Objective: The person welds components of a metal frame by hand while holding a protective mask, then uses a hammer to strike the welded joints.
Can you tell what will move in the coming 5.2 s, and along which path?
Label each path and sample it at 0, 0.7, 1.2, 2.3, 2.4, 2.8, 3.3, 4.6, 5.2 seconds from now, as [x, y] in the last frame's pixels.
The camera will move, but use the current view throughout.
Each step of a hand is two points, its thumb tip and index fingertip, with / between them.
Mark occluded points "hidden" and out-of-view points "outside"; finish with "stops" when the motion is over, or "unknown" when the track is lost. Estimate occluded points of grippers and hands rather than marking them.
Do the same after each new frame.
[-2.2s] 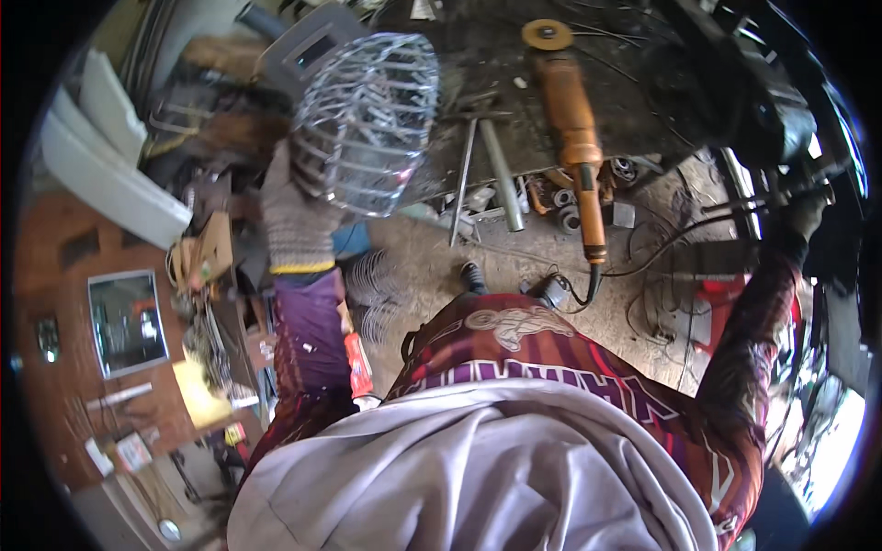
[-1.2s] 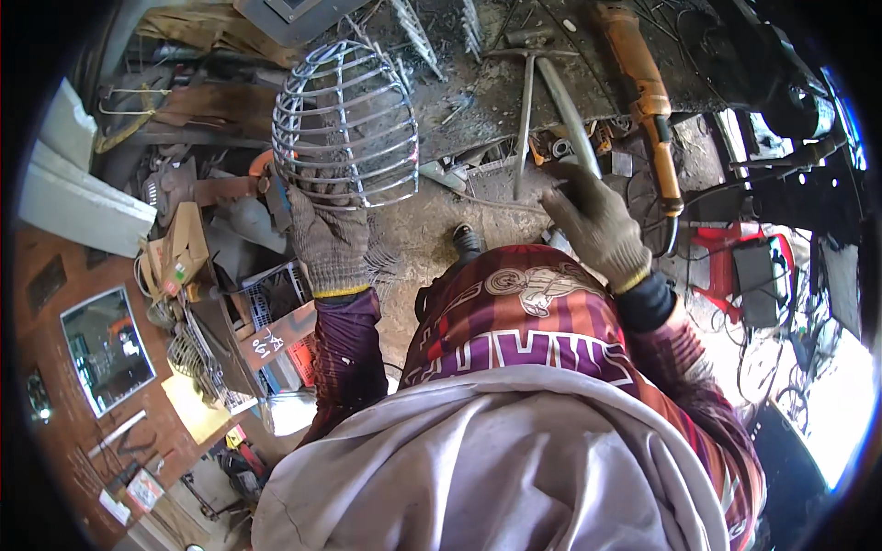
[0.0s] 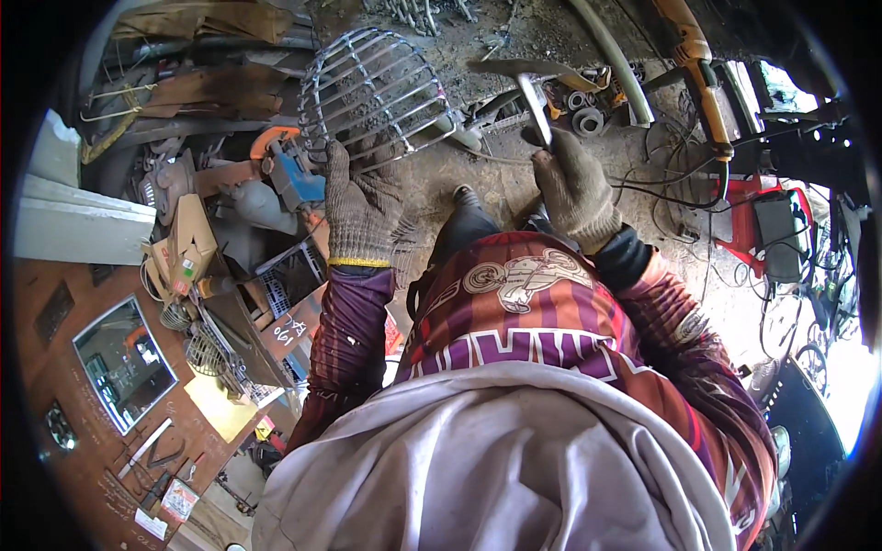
metal chipping hammer: [529, 94] [471, 114] [479, 105] [458, 86] [479, 78] [471, 78] [427, 71] [418, 69] [414, 79]
left hand: [332, 150]/[344, 133] [350, 157]/[372, 153] [348, 155]/[372, 150] [340, 160]/[365, 159] [341, 159]/[365, 158] [340, 161]/[362, 161] [336, 160]/[356, 162] stops
right hand: [541, 158]/[541, 145] [485, 166]/[487, 140] [497, 166]/[498, 144] [484, 154]/[490, 130] [493, 149]/[498, 129] [486, 150]/[485, 129] [460, 132]/[464, 115] [458, 121]/[463, 98] [460, 134]/[465, 111]

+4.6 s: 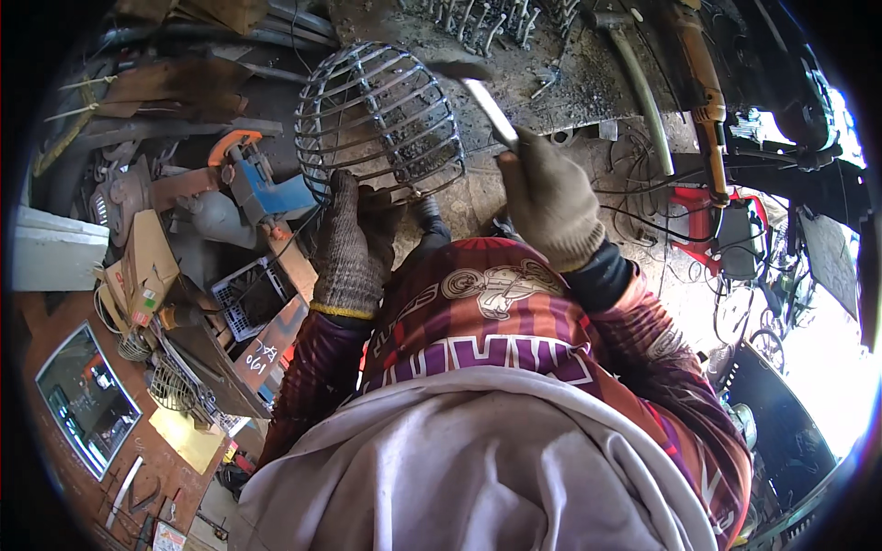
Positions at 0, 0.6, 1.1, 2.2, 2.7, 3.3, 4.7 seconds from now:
metal chipping hammer: [481, 96] [477, 108] [469, 106] [538, 146] [494, 137] [505, 127] [548, 134]
left hand: [340, 180]/[361, 187] [338, 182]/[360, 190] [337, 181]/[360, 182] [350, 185]/[366, 172] [345, 183]/[363, 172] [346, 183]/[363, 174] [317, 184]/[332, 175]
right hand: [510, 160]/[514, 134] [513, 175]/[516, 149] [505, 176]/[511, 157] [541, 213]/[540, 196] [522, 200]/[526, 185] [523, 199]/[526, 180] [552, 195]/[538, 179]

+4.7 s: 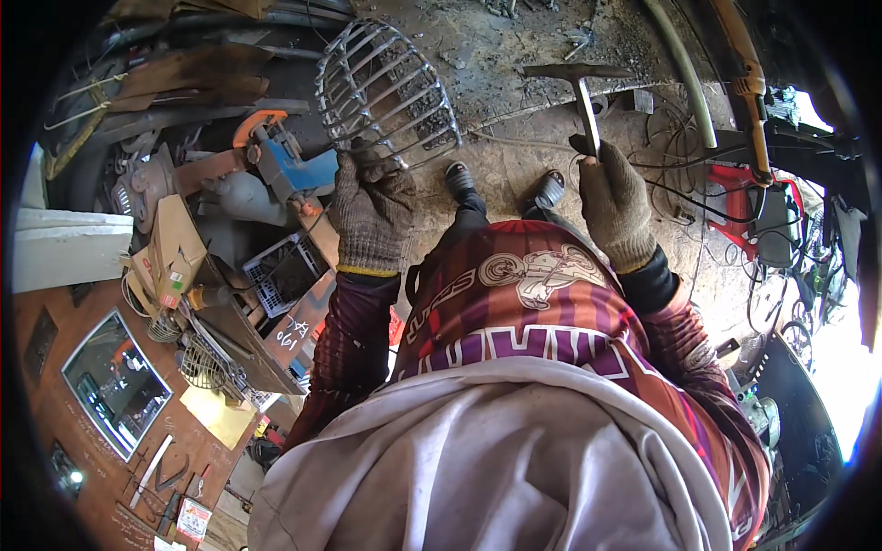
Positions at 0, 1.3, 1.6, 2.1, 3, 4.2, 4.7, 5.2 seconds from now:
domed metal wire cage frame: [384, 95] [383, 92] [383, 92] [380, 92] [382, 96] [350, 106] [350, 92] [386, 73]
metal chipping hammer: [583, 96] [528, 86] [514, 88] [520, 82] [535, 73] [511, 122] [586, 92] [597, 110]
left hand: [340, 155]/[356, 145] [344, 150]/[361, 147] [342, 152]/[360, 149] [343, 152]/[353, 150] [346, 155]/[357, 146] [294, 152]/[316, 152] [254, 141]/[286, 121] [276, 114]/[314, 90]
right hand: [590, 160]/[575, 144] [547, 169]/[544, 149] [535, 165]/[536, 140] [541, 165]/[539, 156] [554, 149]/[533, 141] [538, 167]/[533, 136] [588, 161]/[575, 140] [594, 174]/[584, 156]

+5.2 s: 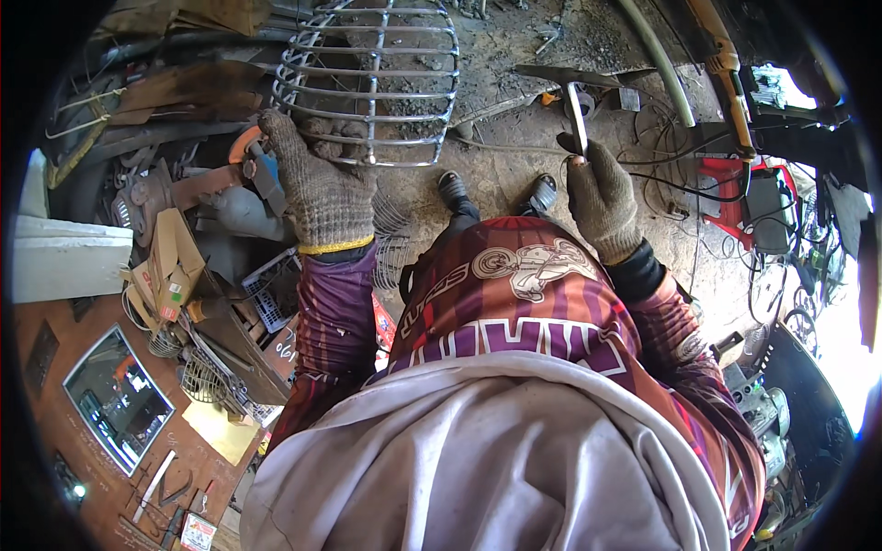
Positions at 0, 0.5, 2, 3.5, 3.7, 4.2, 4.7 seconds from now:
metal chipping hammer: [573, 101] [538, 119] [557, 103] [512, 104] [510, 102] [531, 85] [517, 86]
left hand: [268, 120]/[303, 97] [297, 109]/[317, 92] [266, 107]/[295, 91] [282, 118]/[307, 94] [284, 116]/[311, 93] [290, 113]/[313, 94] [293, 118]/[313, 98]
right hand: [575, 162]/[564, 146] [557, 177]/[548, 159] [572, 169]/[561, 162] [536, 171]/[533, 162] [537, 169]/[521, 152] [542, 161]/[529, 148] [531, 162]/[529, 161]

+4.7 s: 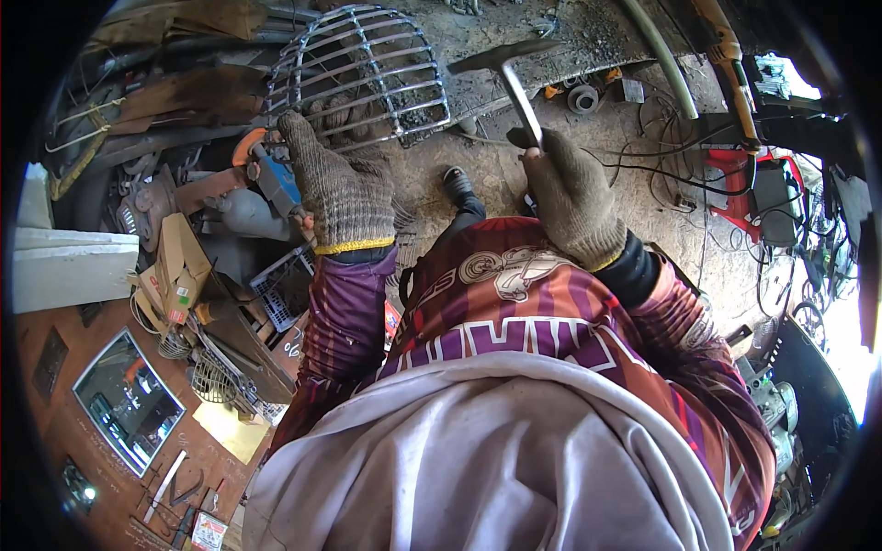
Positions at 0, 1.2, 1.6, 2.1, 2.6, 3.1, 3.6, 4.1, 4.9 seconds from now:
domed metal wire cage frame: [358, 79] [340, 91] [341, 92] [343, 88] [343, 90] [342, 90] [347, 88] [325, 101] [365, 111]
metal chipping hammer: [511, 83] [483, 125] [497, 149] [483, 128] [507, 131] [506, 117] [515, 100] [567, 98] [548, 88]
left hand: [289, 125]/[308, 103] [281, 121]/[293, 108] [281, 119]/[293, 109] [284, 119]/[295, 108] [279, 121]/[295, 110] [283, 123]/[297, 112] [283, 133]/[298, 116] [244, 155]/[260, 124] [303, 145]/[314, 130]
right hand: [529, 159]/[527, 159] [541, 124]/[521, 90] [535, 133]/[518, 102] [535, 134]/[522, 102] [528, 143]/[523, 111] [532, 148]/[532, 124] [542, 153]/[541, 139] [578, 154]/[569, 140] [558, 153]/[546, 133]

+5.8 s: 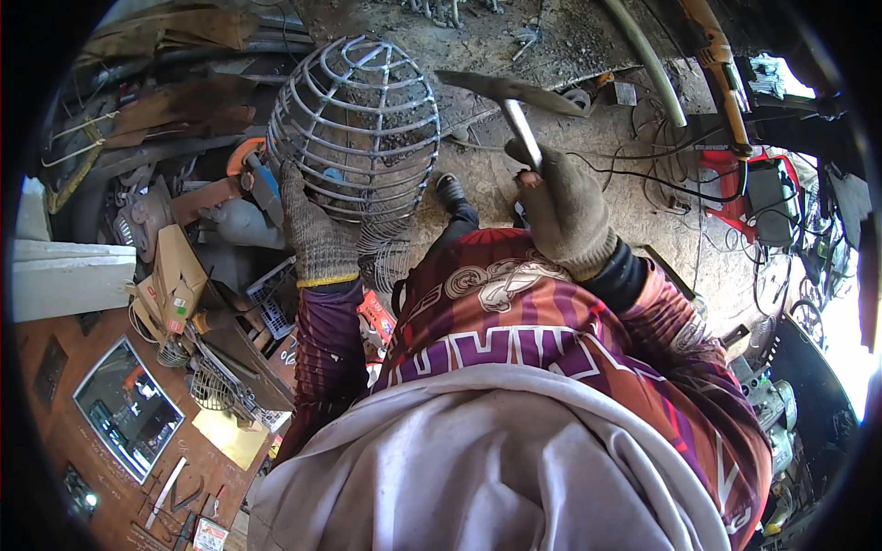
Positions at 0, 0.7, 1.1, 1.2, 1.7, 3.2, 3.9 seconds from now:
metal chipping hammer: [515, 116] [496, 85] [467, 100] [485, 101] [483, 96] [483, 65] [574, 62]
left hand: [294, 165]/[307, 150] [286, 168]/[308, 147] [294, 169]/[309, 149] [294, 165]/[309, 145] [293, 165]/[308, 146] [295, 165]/[315, 141] [272, 166]/[296, 140]
right hand: [524, 178]/[519, 149] [515, 156]/[516, 131] [511, 161]/[511, 133] [509, 163]/[512, 132] [516, 161]/[512, 132] [511, 138]/[515, 124] [580, 126]/[582, 106]

